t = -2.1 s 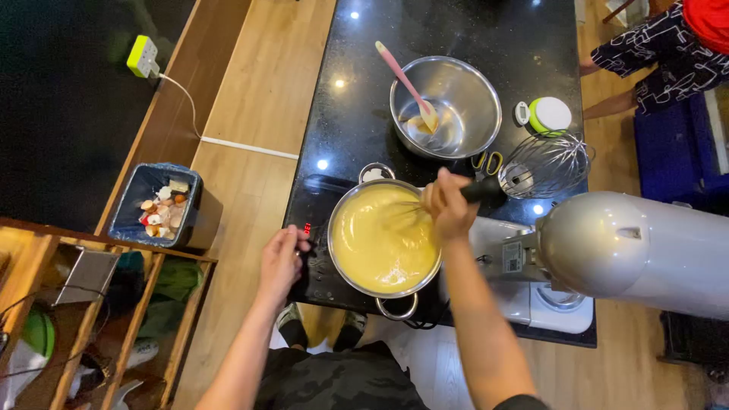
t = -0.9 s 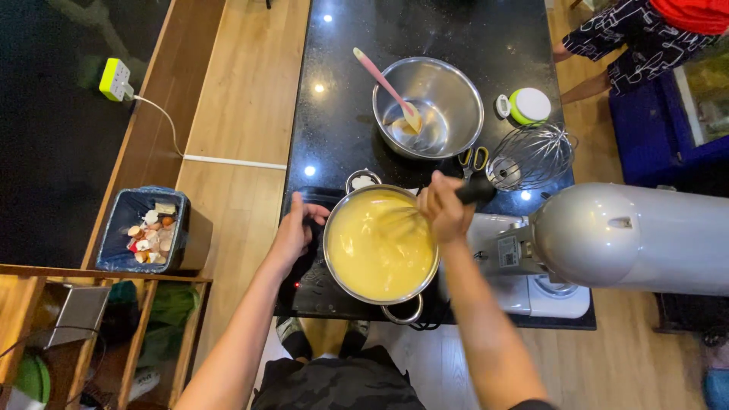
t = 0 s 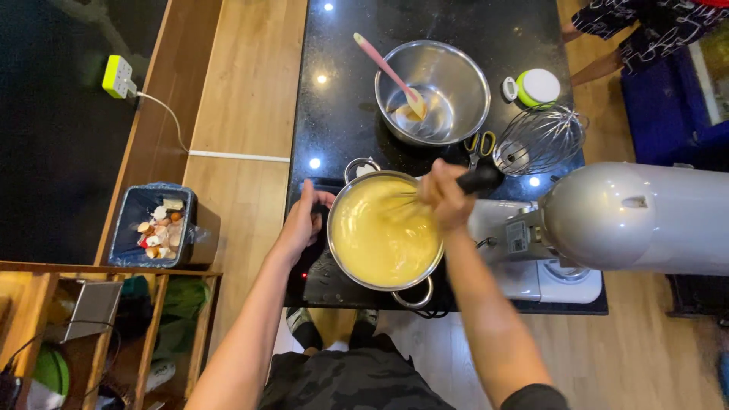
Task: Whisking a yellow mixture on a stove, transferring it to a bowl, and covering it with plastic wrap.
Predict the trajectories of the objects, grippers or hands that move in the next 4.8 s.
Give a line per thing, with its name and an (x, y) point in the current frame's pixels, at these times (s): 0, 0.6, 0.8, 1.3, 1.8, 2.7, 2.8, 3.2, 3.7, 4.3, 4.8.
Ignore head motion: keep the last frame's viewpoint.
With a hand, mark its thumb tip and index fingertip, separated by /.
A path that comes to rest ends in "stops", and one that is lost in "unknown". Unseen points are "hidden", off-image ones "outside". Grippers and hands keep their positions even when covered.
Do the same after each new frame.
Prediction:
hand whisk with black handle: (440, 194) (442, 197) (446, 200) (431, 203) (443, 193) (440, 195) (440, 196) (426, 211) (450, 186) (455, 195) (433, 211)
left hand: (306, 183)/(336, 205) (303, 178)/(336, 208) (290, 181)/(316, 197) (317, 175)/(336, 183) (320, 172)/(334, 199) (317, 188)/(328, 209) (317, 190)/(326, 209) (317, 193)/(325, 215) (311, 201)/(321, 218) (312, 221)/(325, 221) (314, 228)/(323, 239)
right hand: (440, 163)/(445, 198) (447, 166)/(450, 201) (434, 170)/(448, 198) (432, 173)/(440, 208) (439, 159)/(451, 196) (431, 163)/(448, 196) (441, 168)/(446, 201) (416, 185)/(438, 216) (452, 153)/(459, 189) (451, 162)/(459, 198) (418, 187)/(440, 212)

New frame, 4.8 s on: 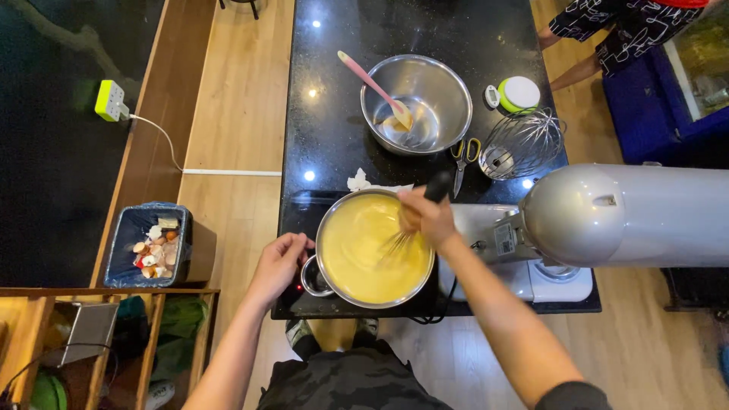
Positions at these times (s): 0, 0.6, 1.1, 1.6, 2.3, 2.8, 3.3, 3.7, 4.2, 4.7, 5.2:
steel two-handled pot of yellow mixture: (376, 248) (379, 252) (388, 256) (388, 256) (388, 256) (388, 255) (387, 240) (383, 241) (387, 242) (387, 242) (392, 245)
hand whisk with black handle: (418, 216) (415, 216) (429, 217) (438, 204) (431, 206) (431, 227) (431, 207) (421, 213) (424, 210) (436, 201) (433, 223)
left hand: (303, 237)/(312, 248) (335, 300)/(345, 306) (296, 265)/(301, 263) (298, 259)/(306, 231) (297, 272)/(292, 259) (314, 226)/(317, 246) (319, 198)/(331, 213) (314, 206)/(327, 214) (302, 220)/(307, 221) (305, 230)/(312, 240) (311, 239)/(323, 248)
right hand: (402, 193)/(425, 216) (400, 194)/(422, 217) (427, 187)/(432, 217) (430, 174)/(440, 205) (431, 175)/(435, 207) (418, 197)/(437, 221) (433, 179)/(437, 208) (409, 187)/(427, 209) (424, 185)/(425, 208) (431, 169)/(442, 202) (419, 196)/(437, 219)

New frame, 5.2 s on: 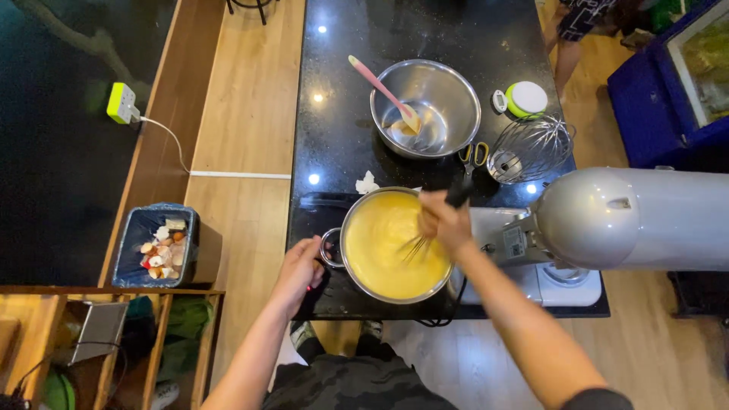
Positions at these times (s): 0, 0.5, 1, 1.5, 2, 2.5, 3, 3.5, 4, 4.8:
hand whisk with black handle: (437, 222) (444, 215) (446, 211) (436, 228) (443, 204) (439, 220) (443, 218) (445, 215) (436, 212) (447, 219)
left hand: (317, 240)/(328, 248) (325, 261)/(337, 274) (324, 261)/(329, 278) (322, 256)/(326, 276) (319, 258)/(324, 275) (301, 246)/(307, 255) (307, 242)/(312, 252) (309, 240)/(313, 249) (316, 221)/(323, 225) (334, 216)/(334, 240)
right hand: (424, 196)/(442, 218) (448, 187)/(452, 215) (431, 184)/(450, 210) (442, 197)/(443, 229) (435, 171)/(448, 203) (429, 191)/(445, 215) (451, 186)/(454, 214) (430, 187)/(449, 214) (437, 186)/(442, 215) (436, 189)/(446, 214)

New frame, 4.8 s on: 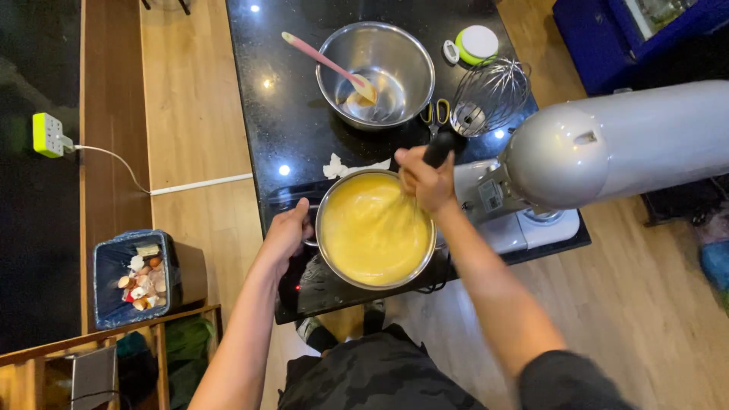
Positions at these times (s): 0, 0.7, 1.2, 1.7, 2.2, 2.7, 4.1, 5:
steel two-handled pot of yellow mixture: (376, 230) (381, 220) (374, 213) (376, 209) (375, 210) (376, 210) (376, 224) (376, 224)
hand whisk with black handle: (419, 182) (424, 173) (405, 194) (421, 177) (427, 168) (410, 190) (425, 170) (422, 180)
left hand: (303, 200)/(308, 224) (299, 203)/(300, 229) (292, 205)/(299, 230) (291, 247)/(305, 254) (289, 230)/(305, 245) (289, 211)/(304, 227) (280, 239)/(298, 244) (288, 210)/(304, 217)
right hand: (403, 152)/(417, 177) (407, 145)/(425, 172) (390, 171)/(409, 196) (425, 150)/(431, 180) (413, 142)/(432, 170) (393, 167)/(414, 191) (433, 139)/(438, 169) (432, 143)/(436, 172)

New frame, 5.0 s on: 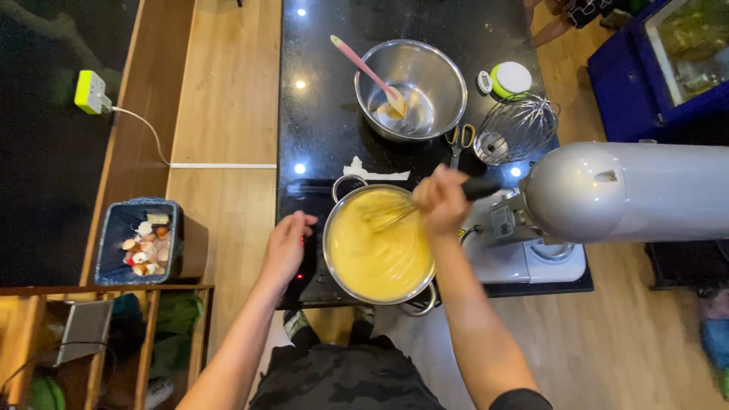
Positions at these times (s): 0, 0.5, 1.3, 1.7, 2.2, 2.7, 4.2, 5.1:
steel two-handled pot of yellow mixture: (380, 244) (394, 256) (395, 241) (385, 233) (391, 212) (391, 212) (396, 239) (387, 237)
hand whisk with black handle: (431, 203) (454, 202) (430, 218) (449, 187) (421, 186) (443, 176) (446, 200) (449, 220)
left hand: (300, 215)/(314, 223) (318, 218)/(325, 239) (319, 208)/(326, 231) (314, 198)/(319, 221) (292, 219)/(292, 224) (314, 292)/(303, 266) (321, 198)/(337, 205) (326, 199)/(323, 215)
right hand: (444, 169)/(444, 197) (443, 176)/(459, 205) (417, 191)/(433, 219) (437, 160)/(451, 185) (408, 164)/(428, 186) (454, 143)/(455, 168) (442, 170)/(453, 202) (447, 194)/(453, 224)

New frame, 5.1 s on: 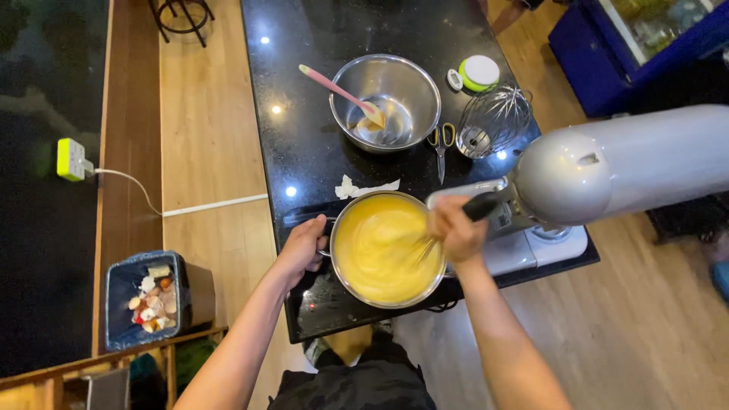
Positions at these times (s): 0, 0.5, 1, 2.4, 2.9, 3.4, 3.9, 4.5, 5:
steel two-handled pot of yellow mixture: (388, 249) (379, 247) (361, 232) (364, 241) (357, 252) (361, 245) (363, 248) stops
hand whisk with black handle: (449, 225) (416, 249) (433, 269) (383, 268) (405, 275) (400, 270) (408, 302) (399, 307) (384, 282)
left hand: (321, 216)/(320, 233) (333, 200)/(332, 214) (334, 182)/(326, 193) (366, 184)/(350, 189) (365, 194)/(350, 203) (368, 189)/(351, 193) (369, 187)/(350, 191) (366, 190)/(348, 194) (360, 177)/(349, 188)
right hand: (443, 199)/(453, 229) (421, 238)/(419, 259) (464, 253)/(442, 275) (408, 255)/(388, 282) (428, 257)/(409, 274) (428, 266)/(405, 279) (437, 291)/(420, 307) (423, 292)/(405, 304) (419, 304)/(399, 311)

